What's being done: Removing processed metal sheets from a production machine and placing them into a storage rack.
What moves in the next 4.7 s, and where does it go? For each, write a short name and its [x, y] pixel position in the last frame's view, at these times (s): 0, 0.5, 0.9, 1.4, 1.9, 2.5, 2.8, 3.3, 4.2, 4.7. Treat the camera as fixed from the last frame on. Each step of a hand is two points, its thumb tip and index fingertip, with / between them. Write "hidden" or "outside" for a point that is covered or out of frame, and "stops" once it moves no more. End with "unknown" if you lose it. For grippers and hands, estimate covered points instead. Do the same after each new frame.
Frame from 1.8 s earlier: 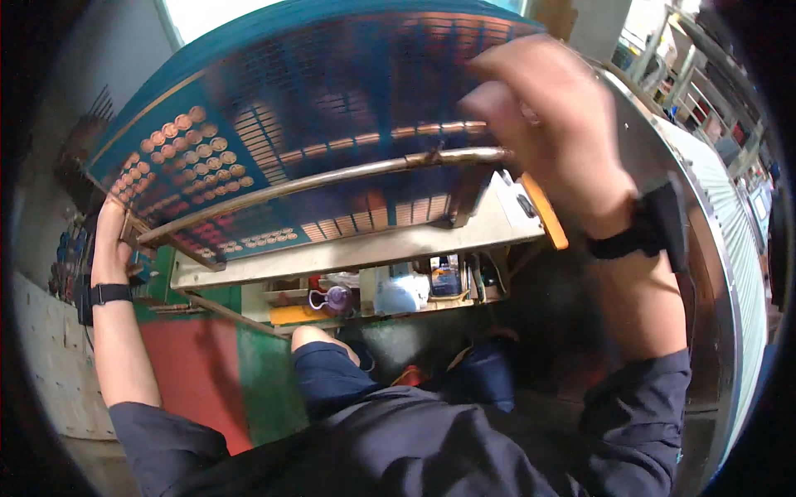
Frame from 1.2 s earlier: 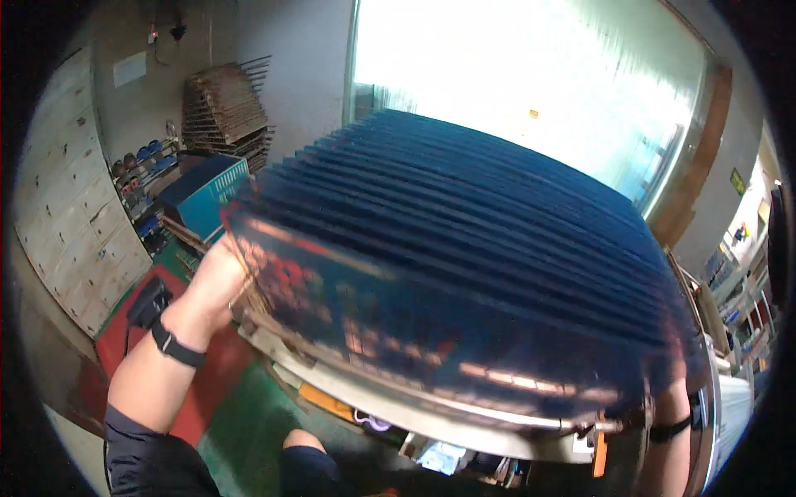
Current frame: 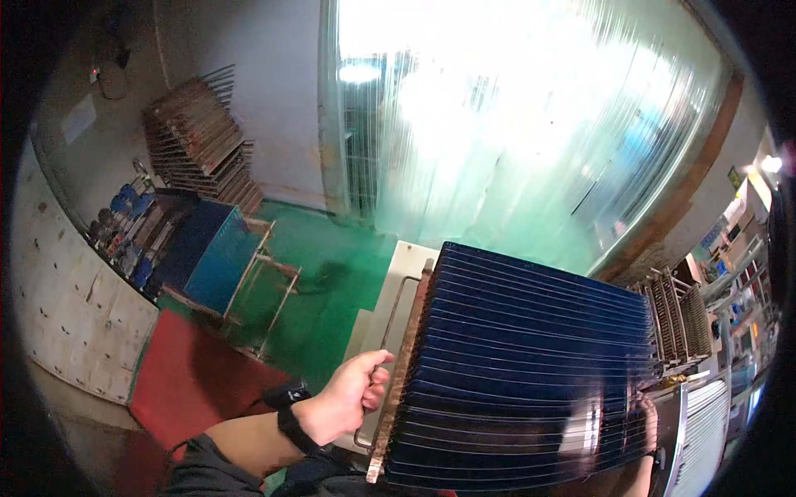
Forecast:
metal rack full of dark blue sheets: [516, 367] [390, 331] [357, 289] [399, 246] [437, 162] [469, 132] [489, 116] [512, 106] [492, 80] [470, 67]
left hand: [384, 355]/[390, 359] [254, 265]/[264, 277] [253, 220]/[259, 230] [325, 166]/[325, 173] [381, 120]/[381, 123] [422, 99]/[423, 106] [444, 94]/[445, 101] [482, 80]/[482, 87] [469, 65]/[465, 72] [445, 58]/[442, 62]
right hand: [640, 402]/[638, 395] [558, 437]/[560, 427] [518, 432]/[521, 425] [531, 412]/[532, 405] [556, 293]/[556, 292] [559, 196]/[558, 197] [569, 160]/[566, 162] [575, 146]/[575, 151] [530, 91]/[529, 94] [507, 72]/[505, 74]

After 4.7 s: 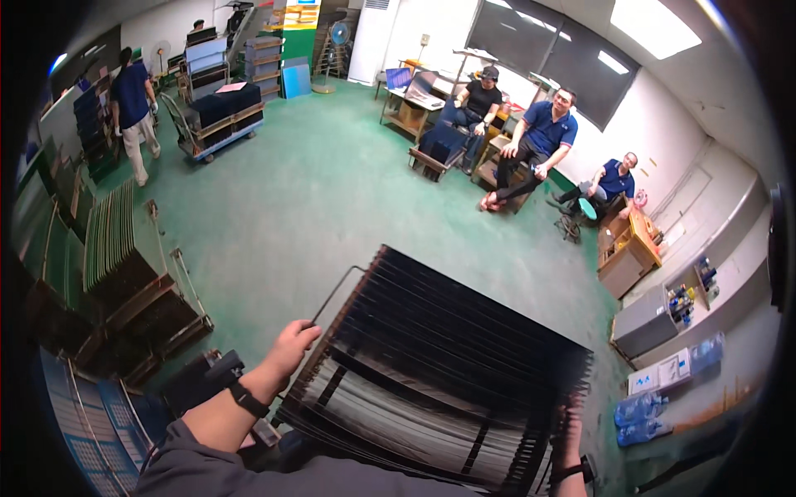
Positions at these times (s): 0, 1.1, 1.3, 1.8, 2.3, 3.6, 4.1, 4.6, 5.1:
metal rack full of dark blue sheets: [442, 379] [402, 143] [392, 126] [391, 99] [383, 100] [373, 133] [373, 133] hidden hidden
left hand: [318, 329]/[317, 327] [343, 122]/[341, 128] [341, 106]/[339, 111] [351, 78]/[350, 81] [351, 84]/[352, 86] [354, 88]/[360, 97] [358, 79]/[364, 88] [384, 106]/[375, 113] [471, 158]/[449, 162]
right hand: [574, 412]/[568, 406] [476, 155]/[474, 162] [461, 139]/[458, 141] [442, 113]/[440, 114] [423, 108]/[421, 110] [410, 105]/[405, 116] [396, 90]/[391, 98] [363, 86]/[356, 97] [347, 103]/[336, 121]

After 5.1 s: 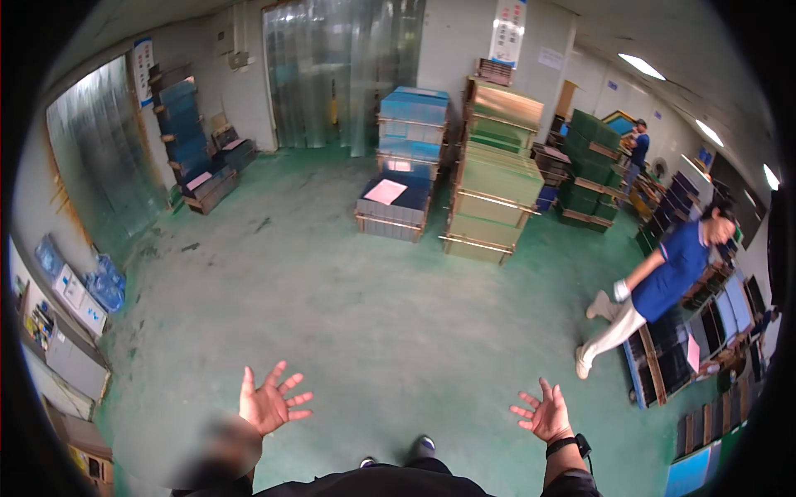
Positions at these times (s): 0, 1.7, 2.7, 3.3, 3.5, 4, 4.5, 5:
clear plastic strip curtain: [342, 75] [342, 75] [342, 75] [342, 75] [342, 75] [342, 75] [372, 47] hidden
left hand: [246, 363]/[289, 364] [228, 185]/[229, 197] [276, 152]/[276, 154] [306, 120]/[305, 122] [329, 108]/[329, 109] [363, 83]/[367, 81] [368, 79]/[372, 75] [354, 90]/[354, 88]
right hand: [560, 385]/[541, 380] [385, 127]/[391, 136] [359, 147]/[364, 151] [362, 138]/[366, 142] [370, 142]/[375, 146] [364, 96]/[364, 95] [412, 104]/[416, 106] [437, 123]/[439, 126]

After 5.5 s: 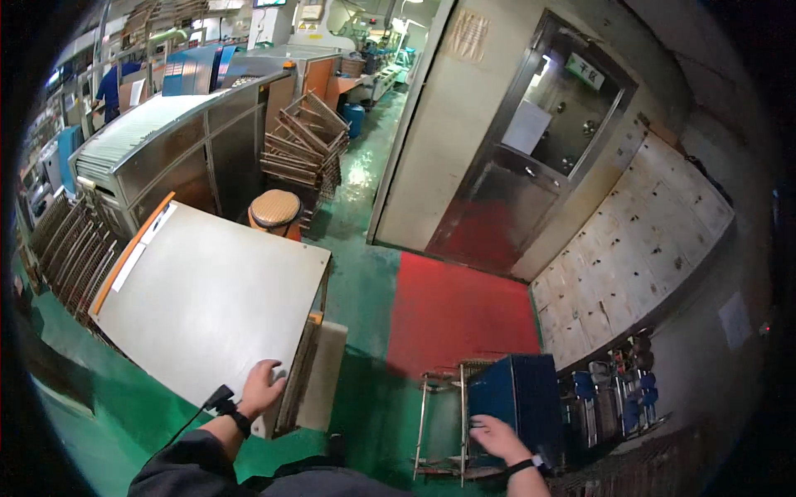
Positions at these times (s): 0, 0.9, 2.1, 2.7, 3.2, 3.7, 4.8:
empty slotted metal rack: [312, 124] [312, 124] [306, 138] [301, 115] [255, 165] [228, 240] [197, 242]
left hand: [281, 380]/[276, 363] [280, 287]/[272, 291] [297, 145]/[292, 155] [297, 106]/[298, 111] [275, 175]/[281, 175] [309, 267]/[311, 262] [336, 256]/[357, 269]
right hand: [474, 432]/[475, 420] [431, 205]/[430, 202] [329, 124]/[328, 114] [325, 97]/[323, 94] [264, 110]/[254, 104] [180, 176]/[160, 176] [138, 201]/[120, 215]

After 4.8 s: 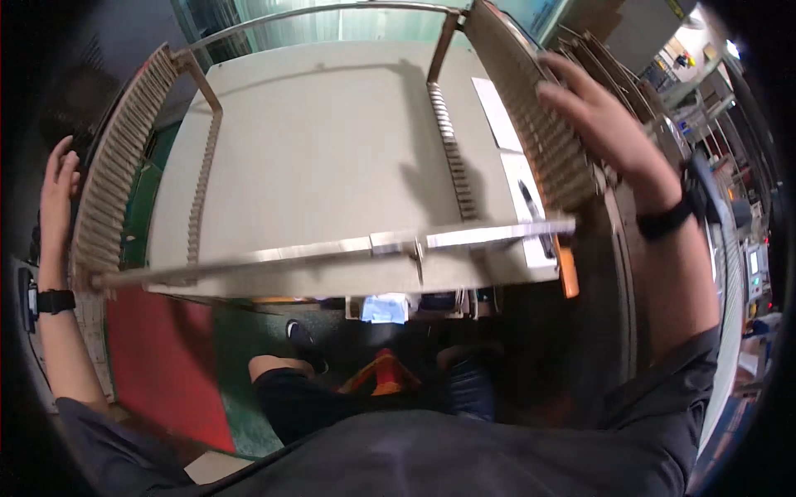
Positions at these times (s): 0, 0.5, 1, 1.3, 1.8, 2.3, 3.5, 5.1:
empty slotted metal rack: [336, 155] [325, 158] [354, 137] [340, 136] [324, 118] stops
left hand: [73, 154]/[67, 143] [34, 222]/[31, 179] [330, 238]/[329, 187] [316, 215]/[299, 193] [320, 217]/[308, 191] [326, 219]/[310, 198] unknown
right hand: [545, 90]/[542, 62] [719, 239]/[725, 205] [697, 259]/[706, 211] [698, 262]/[708, 214] [696, 257]/[709, 210] [699, 261]/[709, 212] [692, 246]/[707, 224] unknown

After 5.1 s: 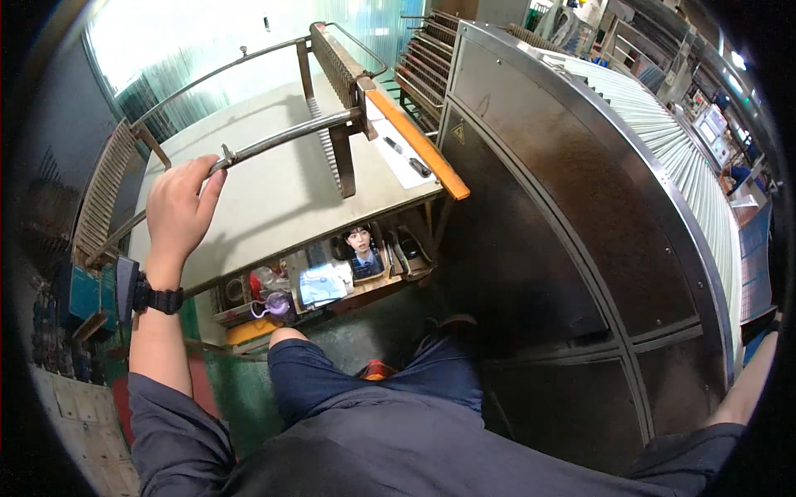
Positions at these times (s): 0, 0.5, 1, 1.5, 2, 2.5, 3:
bunch of blue metal sheets: hidden hidden [689, 150] [650, 181] [667, 184] [672, 174] [666, 172]

